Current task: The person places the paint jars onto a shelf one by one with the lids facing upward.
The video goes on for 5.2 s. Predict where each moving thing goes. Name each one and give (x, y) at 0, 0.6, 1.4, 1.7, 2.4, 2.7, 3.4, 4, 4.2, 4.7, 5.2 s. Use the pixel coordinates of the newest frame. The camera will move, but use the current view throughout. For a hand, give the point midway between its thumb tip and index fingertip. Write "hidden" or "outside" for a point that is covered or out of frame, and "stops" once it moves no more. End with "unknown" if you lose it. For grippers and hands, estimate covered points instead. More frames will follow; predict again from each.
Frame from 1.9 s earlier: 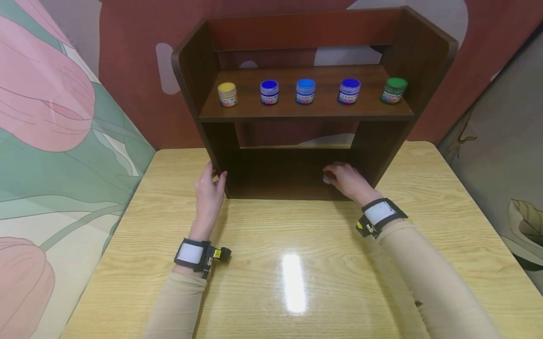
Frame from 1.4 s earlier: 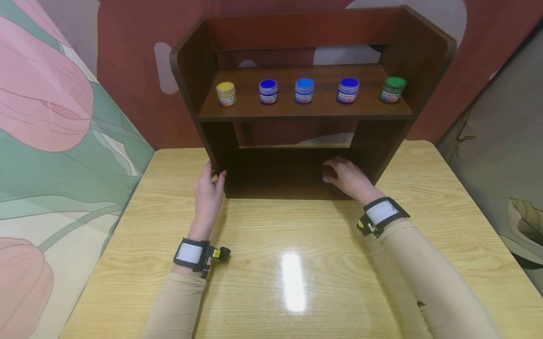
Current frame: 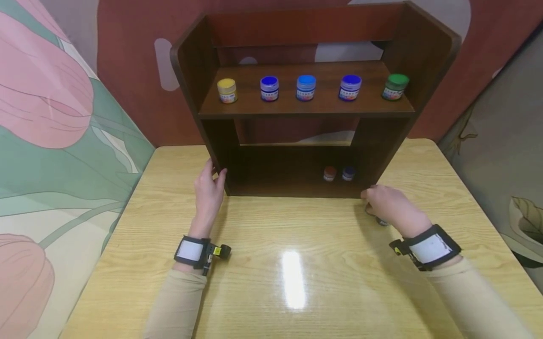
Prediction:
black-lidded paint jar: (370, 209) (361, 206) (349, 202) (348, 206) (349, 209) (351, 206) (347, 202) (329, 182) (322, 178) (310, 175) (304, 175)
right hand: (371, 207) (372, 205) (351, 204) (349, 206) (350, 207) (349, 207) (345, 201) (329, 180) (322, 176) (310, 173) (304, 174)

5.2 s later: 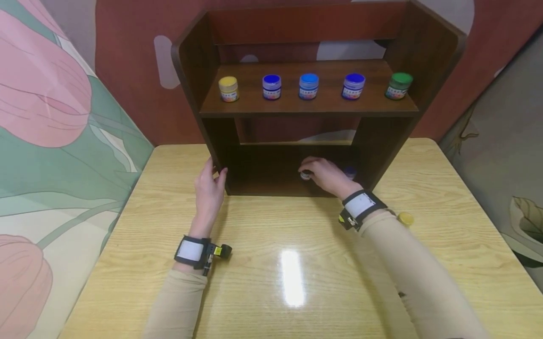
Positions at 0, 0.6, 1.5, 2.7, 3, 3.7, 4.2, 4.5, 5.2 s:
brown-lidded paint jar: hidden (388, 216) (388, 216) (388, 216) (388, 216) (387, 216) (387, 216) (377, 211) (341, 193)
right hand: (306, 174) (303, 173) (303, 174) (323, 167) (347, 182) (385, 216) (387, 217) (377, 213) (340, 193)

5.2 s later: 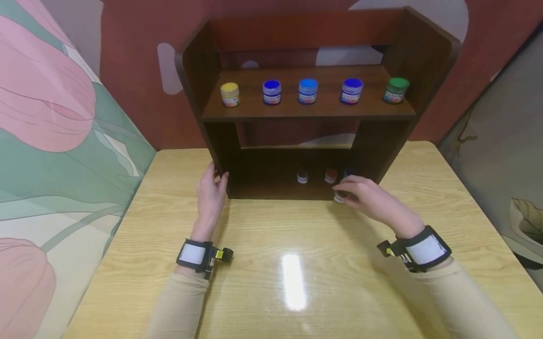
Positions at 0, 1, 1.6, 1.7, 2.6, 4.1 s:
brown-lidded paint jar: (341, 196) (304, 173) (284, 173) (281, 173) (275, 179) (274, 176)
right hand: (340, 195) (305, 169) (284, 173) (281, 174) (276, 179) (334, 193)

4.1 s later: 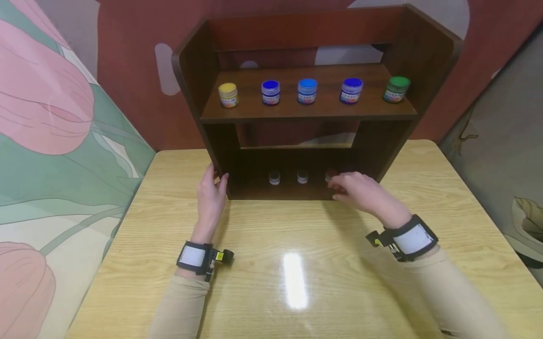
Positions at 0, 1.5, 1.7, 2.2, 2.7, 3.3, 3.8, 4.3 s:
yellow-lidded paint jar: hidden (392, 218) (383, 216) (352, 213) (336, 216) (329, 219) (322, 210) (297, 191)
right hand: (334, 193) (393, 218) (379, 216) (351, 217) (335, 220) (331, 222) (320, 213) (296, 192)

